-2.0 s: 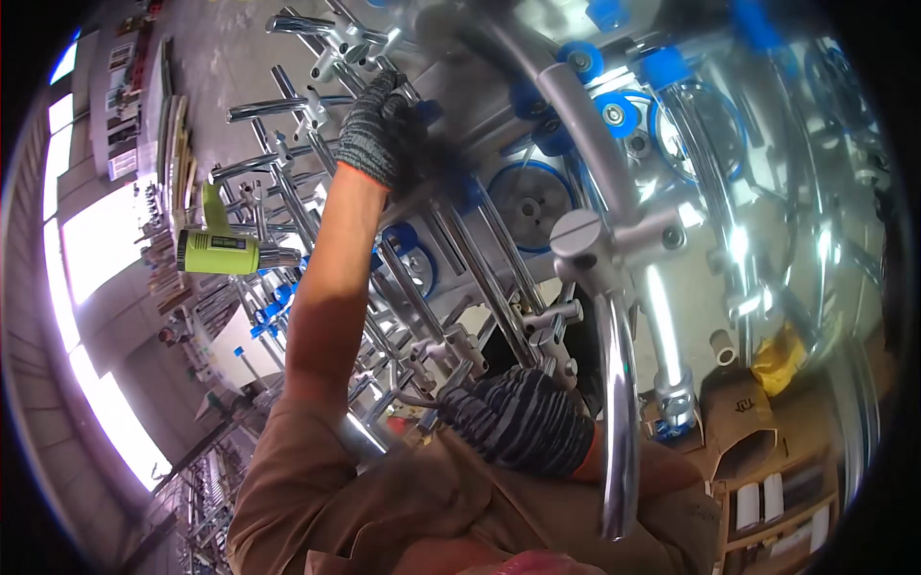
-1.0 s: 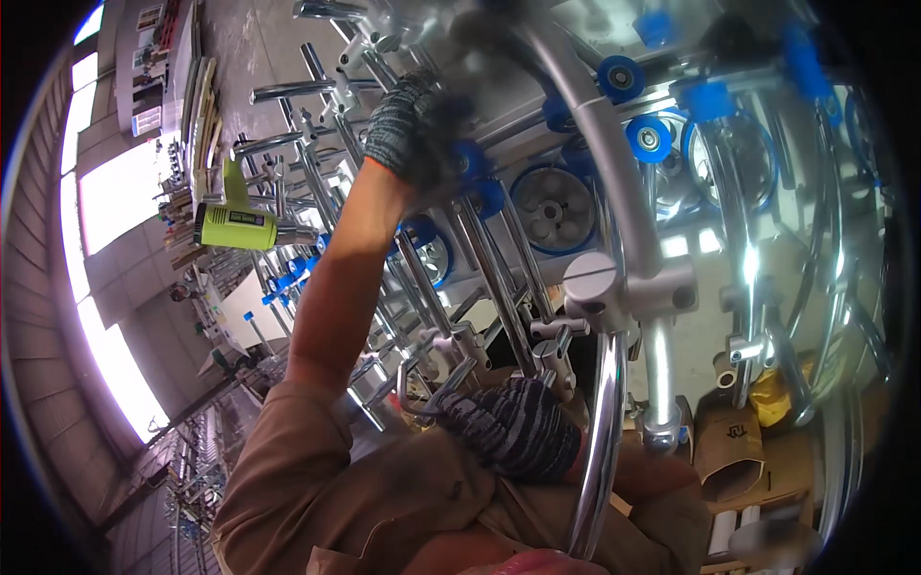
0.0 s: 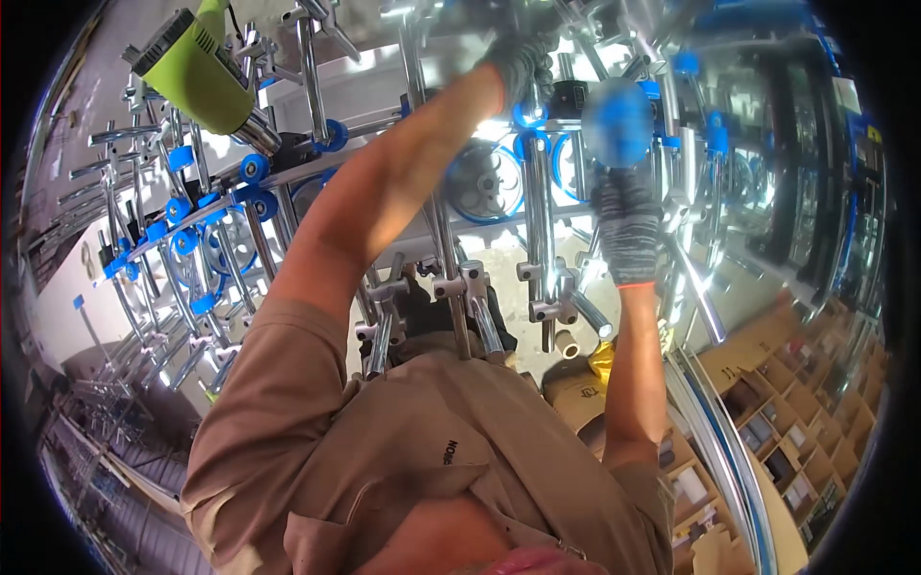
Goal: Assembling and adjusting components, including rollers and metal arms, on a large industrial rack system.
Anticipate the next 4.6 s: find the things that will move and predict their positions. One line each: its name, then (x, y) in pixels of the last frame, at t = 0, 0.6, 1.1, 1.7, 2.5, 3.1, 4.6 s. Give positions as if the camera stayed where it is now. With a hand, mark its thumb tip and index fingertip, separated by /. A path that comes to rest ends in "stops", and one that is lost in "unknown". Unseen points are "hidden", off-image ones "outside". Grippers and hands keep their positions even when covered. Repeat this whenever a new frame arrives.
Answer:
metal hex key: (582, 185) (576, 118) hidden hidden hidden hidden hidden
short chrome arm with blue roller: (530, 93) (522, 88) (516, 89) (498, 91) (512, 87) (541, 90) (528, 92)
left hand: (556, 41)/(549, 48) (542, 32)/(538, 47) outside/(534, 16) outside/(501, 23) outside/(515, 18) outside/(566, 23) outside/(548, 10)
right hand: (607, 184)/(609, 172) (580, 155)/(575, 149) (532, 5)/outside (518, 3)/outside (524, 12)/(533, 9) (571, 16)/(584, 11) (553, 18)/(550, 10)

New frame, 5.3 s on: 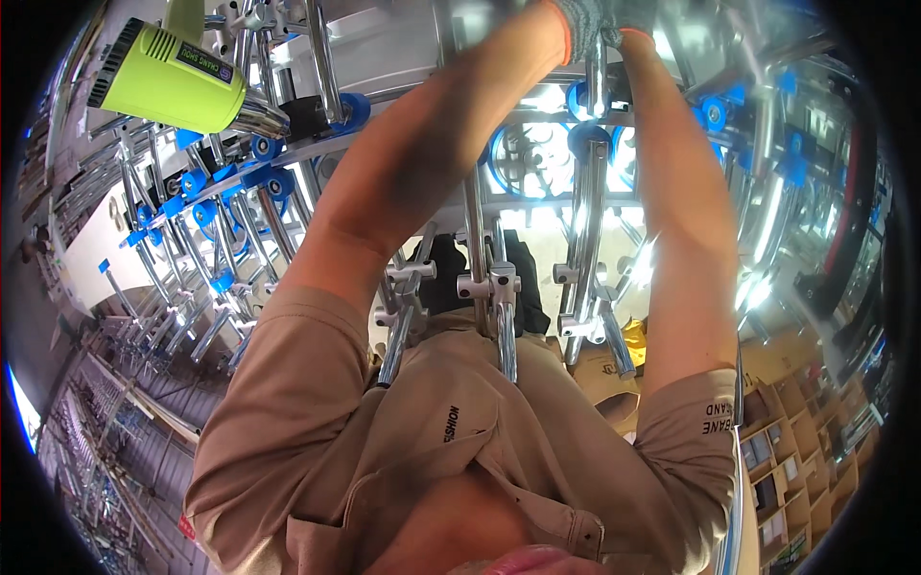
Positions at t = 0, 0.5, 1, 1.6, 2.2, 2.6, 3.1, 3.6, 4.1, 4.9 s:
metal hex key: hidden hidden hidden hidden outside outside hidden hidden hidden (605, 338)
short chrome arm with blue roller: (594, 75) (598, 79) (604, 81) (599, 76) (605, 79) (602, 75) (609, 74) (616, 85) (598, 63) (598, 63)
left hand: outside outside outside outside outside/(643, 5) outside (635, 5)/(650, 7) (631, 39)/(638, 49) (579, 103)/(584, 83) (568, 135)/(568, 112)
right hand: outside (623, 14)/(636, 1) outside (675, 13)/(679, 1) outside (642, 5)/outside outside outside outside (582, 347)/(588, 335)

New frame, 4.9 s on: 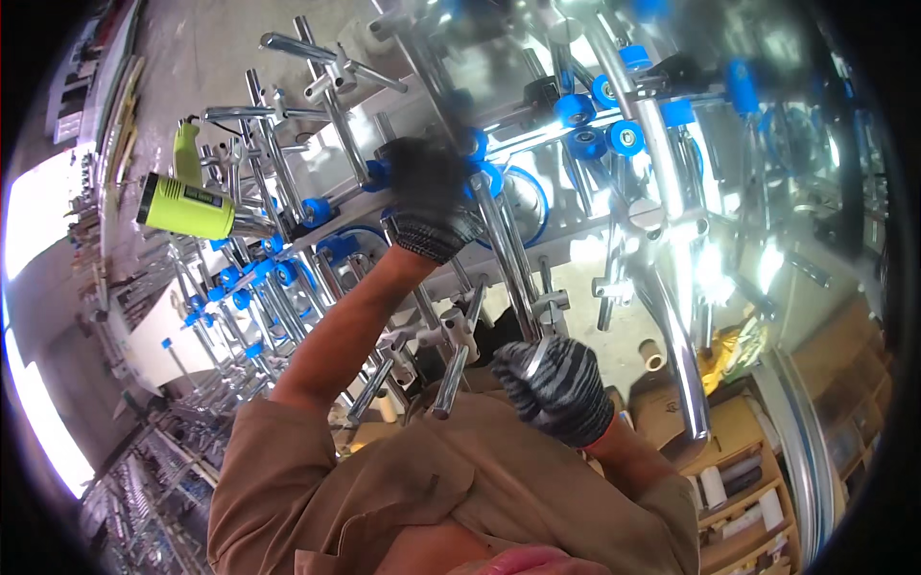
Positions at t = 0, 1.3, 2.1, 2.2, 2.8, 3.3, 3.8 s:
metal hex key: (537, 359) (496, 383) hidden hidden hidden hidden (488, 74)
short chrome arm with blue roller: (446, 108) (446, 108) (446, 108) (446, 108) hidden hidden (422, 78)
left hand: (473, 179)/(466, 159) (448, 162)/(453, 148) (472, 145)/(486, 128) (505, 123)/(514, 119) (538, 95)/(549, 89) (538, 111)/(552, 103) (512, 122)/(514, 124)
right hand: (512, 371)/(513, 358) (503, 388)/(499, 370) (549, 315)/(547, 303) (556, 311)/(556, 295) (529, 184)/(536, 179) (517, 196)/(523, 195) (467, 47)/(468, 37)

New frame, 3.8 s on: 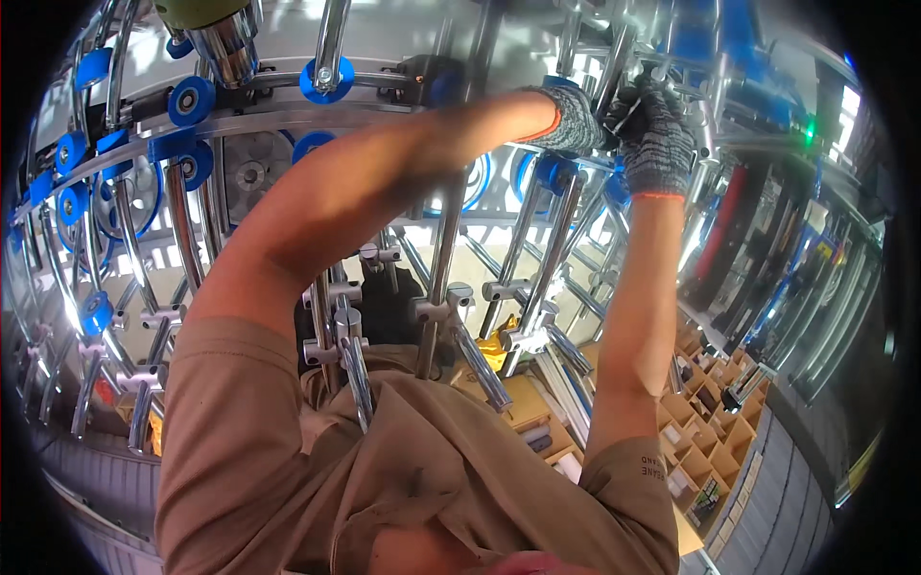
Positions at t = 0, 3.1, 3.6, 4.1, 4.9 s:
metal hex key: (627, 112) hidden hidden hidden (442, 319)
short chrome arm with blue roller: (613, 79) hidden (481, 69) stops
long chrome arm with blue roller: (550, 259) (550, 259) (550, 259) (550, 259) (445, 256)
left hand: (606, 150)/(578, 138) (615, 167)/(590, 140) (449, 143)/(444, 130) (388, 234)/(393, 202) (412, 289)/(417, 283)
right hand: (641, 88)/(640, 78) outside/(651, 1) (682, 64)/(675, 49) (534, 368)/(535, 349) (445, 333)/(436, 327)

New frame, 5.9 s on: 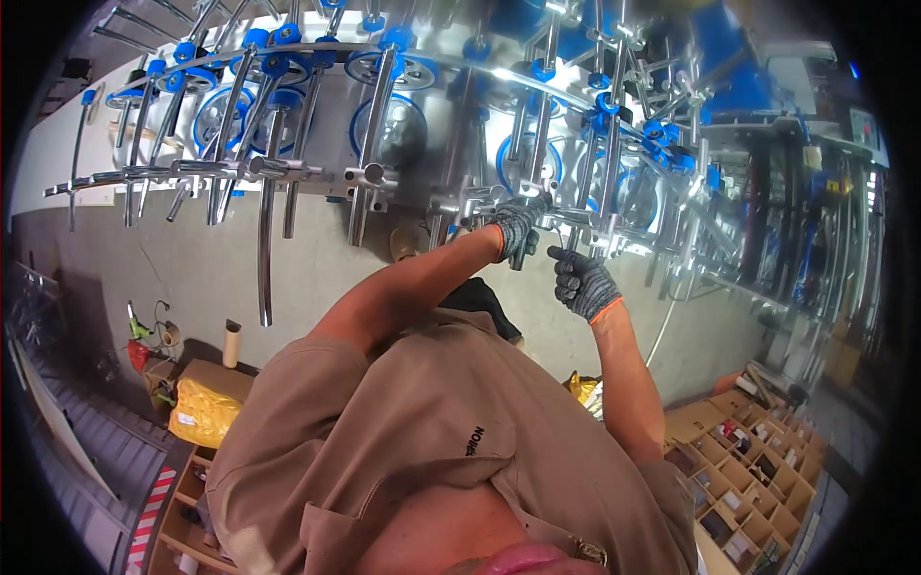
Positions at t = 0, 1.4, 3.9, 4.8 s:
long chrome arm with blue roller: (537, 144) (509, 163) (518, 155) (522, 154)
left hand: (549, 195)/(548, 216) (518, 234)/(518, 227) (531, 232)/(528, 214) (519, 248)/(522, 217)
right hand: (566, 253)/(552, 250) (523, 248)/(532, 235) (561, 266)/(553, 275) (549, 264)/(540, 264)

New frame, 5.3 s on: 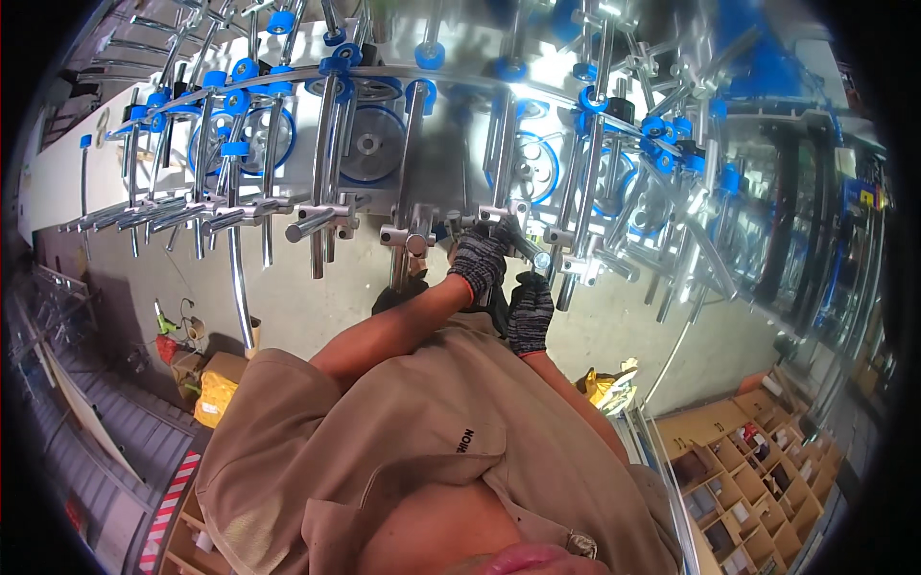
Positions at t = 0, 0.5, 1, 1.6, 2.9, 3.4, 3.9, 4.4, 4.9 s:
metal hex key: hidden (544, 269) (560, 255) hidden hidden hidden hidden hidden hidden
short chrome arm with blue roller: (515, 40) (515, 40) (515, 40) (519, 53) (519, 71) (527, 60) (519, 77) stops
left hand: (508, 256)/(505, 224) (509, 238)/(505, 231) (460, 64)/(463, 55) (509, 35)/(520, 46) (517, 79)/(520, 45) (547, 32)/(550, 49) (542, 64)/(543, 64) (525, 56)/(527, 47) (522, 54)/(523, 44)
right hand: (528, 282)/(517, 282) (542, 285)/(530, 285) (576, 281)/(561, 277) (548, 27)/(544, 32) (508, 18)/(515, 12) (578, 38)/(581, 36) (573, 28)/(571, 28) stops

